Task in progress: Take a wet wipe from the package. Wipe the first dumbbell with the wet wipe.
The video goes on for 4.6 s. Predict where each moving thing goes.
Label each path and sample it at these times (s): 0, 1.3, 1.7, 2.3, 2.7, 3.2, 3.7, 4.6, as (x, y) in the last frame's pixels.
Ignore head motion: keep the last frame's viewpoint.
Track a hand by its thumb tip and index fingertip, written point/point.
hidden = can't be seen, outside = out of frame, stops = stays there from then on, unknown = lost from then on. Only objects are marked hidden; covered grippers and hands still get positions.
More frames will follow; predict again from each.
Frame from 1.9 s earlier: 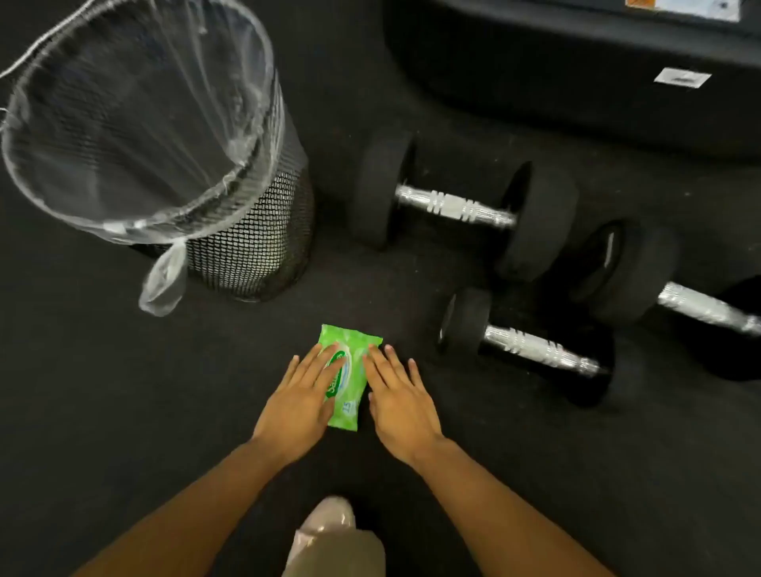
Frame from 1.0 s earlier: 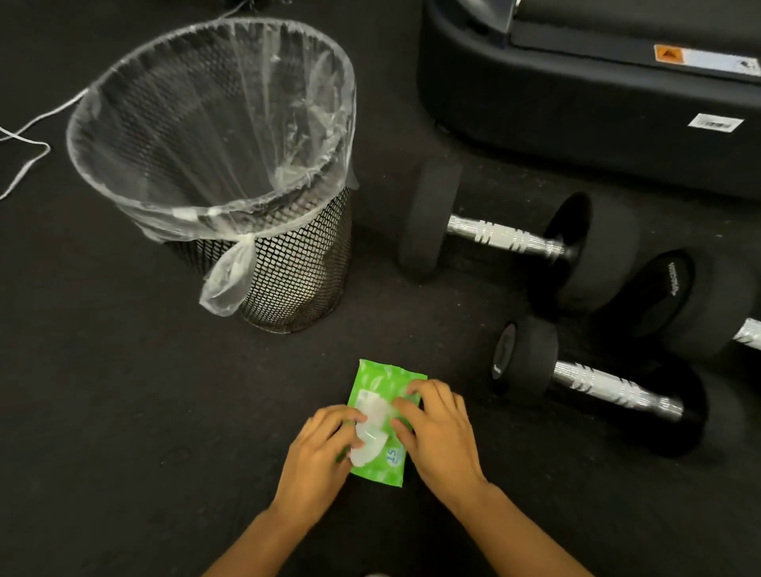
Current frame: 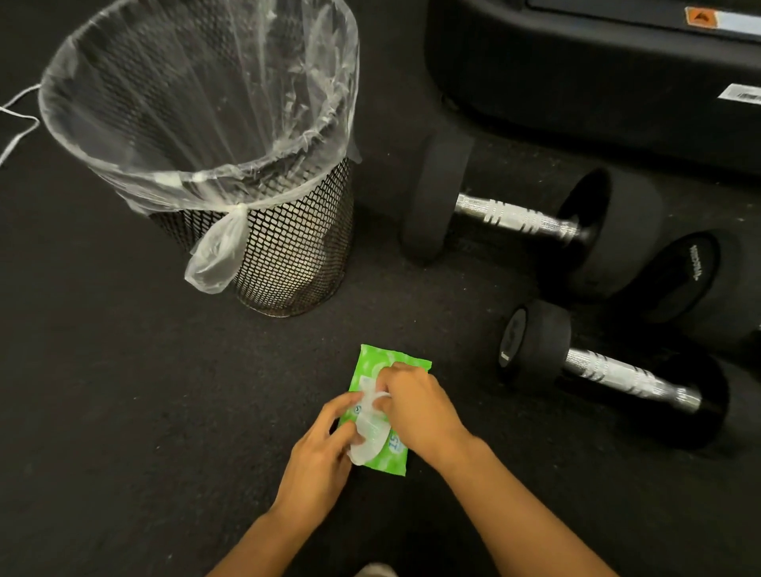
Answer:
green wet wipe package: (383, 409) (416, 303) stops
white wet wipe: (377, 401) (469, 192) (469, 198) (471, 198) (462, 198) (463, 198) (461, 205) (464, 211)
left hand: (351, 449)/(354, 443) (465, 179)/(466, 129) (470, 181)/(465, 137) (468, 183)/(467, 141) (471, 184)/(467, 141) (472, 184)/(469, 139) (472, 199)/(481, 139) (468, 198)/(477, 140)
right hand: (373, 391)/(375, 382) (478, 197)/(468, 202) (471, 188)/(466, 199) (476, 193)/(470, 199) (472, 202)/(462, 204) (470, 201)/(462, 196) (470, 217)/(462, 195) (472, 235)/(466, 200)

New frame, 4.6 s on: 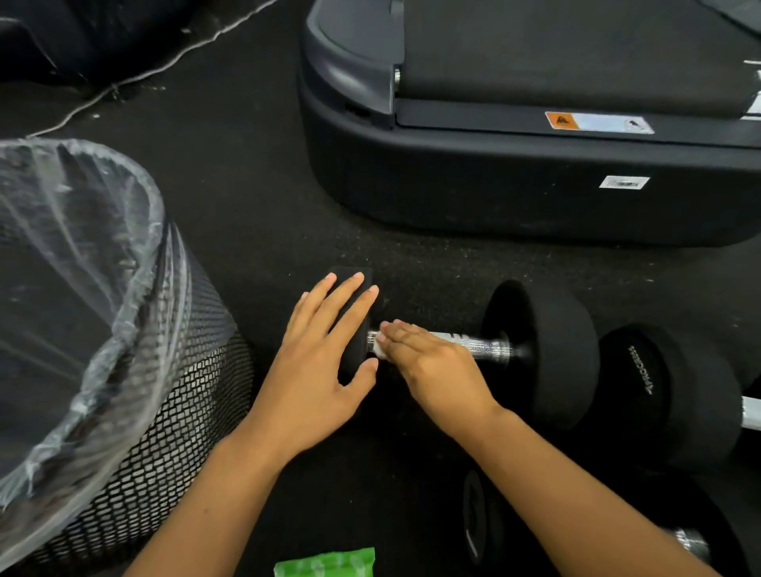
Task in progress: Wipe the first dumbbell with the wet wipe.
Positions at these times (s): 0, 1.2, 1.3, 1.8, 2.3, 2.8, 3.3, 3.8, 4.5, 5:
white wet wipe: (382, 346) (384, 330) (394, 326) (403, 329) (401, 338) (392, 346) (402, 347) (394, 337) (379, 328) (403, 332)
right hand: (398, 370)/(381, 334) (387, 328)/(387, 336) (392, 322)/(391, 332) (401, 323)/(403, 338) (404, 340)/(392, 327) (405, 365)/(391, 335) (414, 361)/(397, 341) (397, 337)/(386, 325) (385, 323)/(384, 339) (412, 335)/(397, 318)

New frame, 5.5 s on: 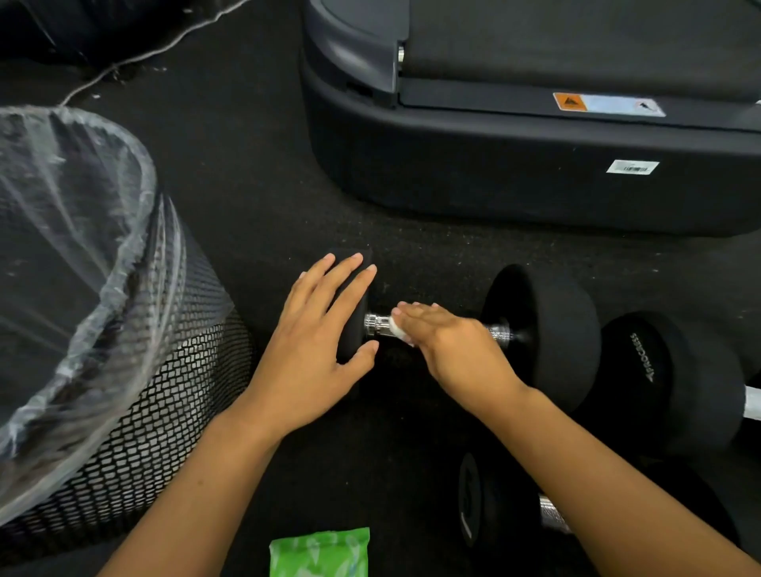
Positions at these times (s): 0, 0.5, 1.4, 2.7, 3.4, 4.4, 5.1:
white wet wipe: (398, 328) (403, 315) (430, 320) (448, 330) (457, 322) (457, 330) (465, 326)
left hand: (378, 339)/(370, 263) (377, 338)/(371, 262) (426, 335)/(419, 267) (435, 338)/(446, 315) (443, 332)/(455, 319) (446, 332)/(453, 318) (457, 329)/(463, 318)
right hand: (419, 338)/(398, 313) (407, 311)/(405, 314) (434, 331)/(420, 299) (508, 329)/(527, 274) stops

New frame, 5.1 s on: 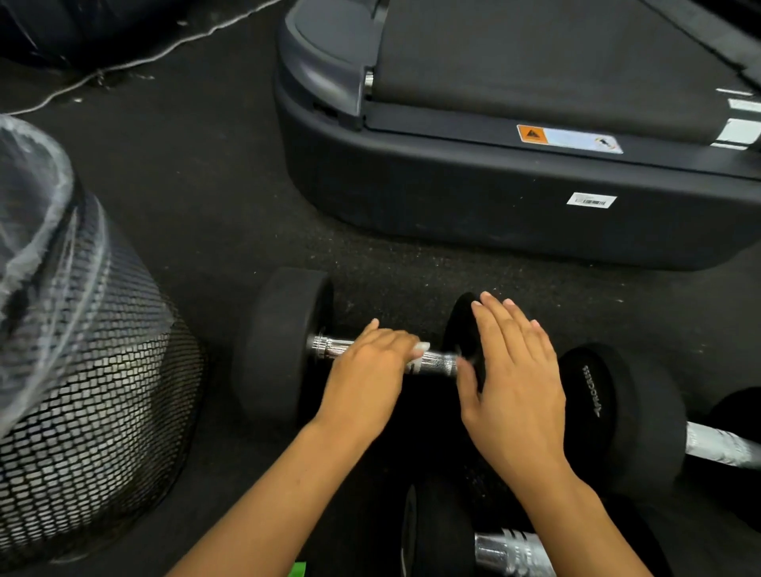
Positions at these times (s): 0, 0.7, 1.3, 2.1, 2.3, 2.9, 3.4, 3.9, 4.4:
white wet wipe: (420, 351) (397, 362) (405, 344) (420, 355) (405, 347) (405, 342) (419, 349) (417, 350) (387, 349)
left hand: (411, 354)/(419, 342) (374, 368)/(392, 342) (397, 347)/(403, 339) (409, 362)/(417, 347) (393, 356)/(401, 343) (406, 344)/(405, 343) (421, 355)/(423, 342) (410, 358)/(414, 309) (329, 349)/(308, 273)
right hand: (463, 355)/(477, 303) (462, 357)/(477, 301) (461, 360)/(476, 304) (462, 354)/(477, 301) (463, 353)/(478, 301) (464, 355)/(477, 302) (462, 358)/(477, 302) (427, 366)/(429, 332) (398, 375)/(384, 346)

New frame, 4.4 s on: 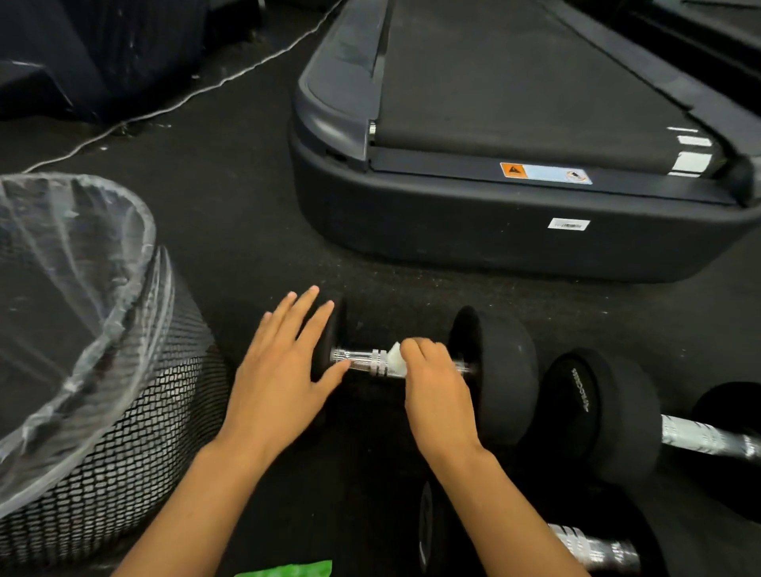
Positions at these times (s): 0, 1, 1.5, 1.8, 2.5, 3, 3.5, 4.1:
white wet wipe: (397, 359) (378, 361) (353, 357) (355, 353) (344, 355) (342, 354) (377, 346) (389, 356)
right hand: (408, 382)/(395, 356) (380, 357)/(379, 357) (357, 358)/(348, 354) (353, 344)/(351, 350) (360, 384)/(344, 358) (351, 376)/(345, 353) (371, 337)/(379, 351) (397, 355)/(383, 351)

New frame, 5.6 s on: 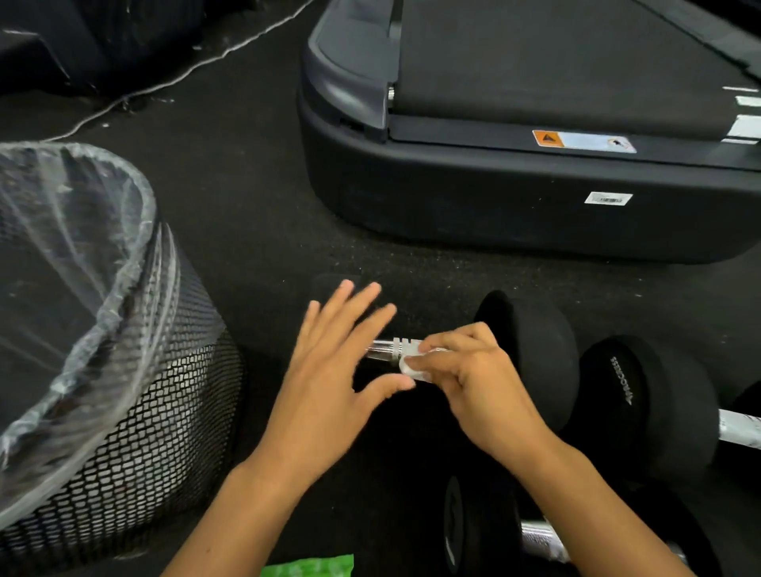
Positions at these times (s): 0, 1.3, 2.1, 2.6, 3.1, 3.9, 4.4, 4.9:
white wet wipe: (419, 365) (459, 351) (482, 355) (486, 360) (482, 352) (481, 351) (464, 355) (487, 366)
left hand: (411, 374)/(395, 301) (459, 346)/(459, 336) (483, 350)/(484, 349) (467, 360)/(478, 344) (482, 337)/(478, 338) (474, 335)/(468, 340) (456, 363)/(458, 342) (468, 367)/(478, 349)
right hand: (422, 381)/(402, 363) (507, 325)/(525, 294) stops

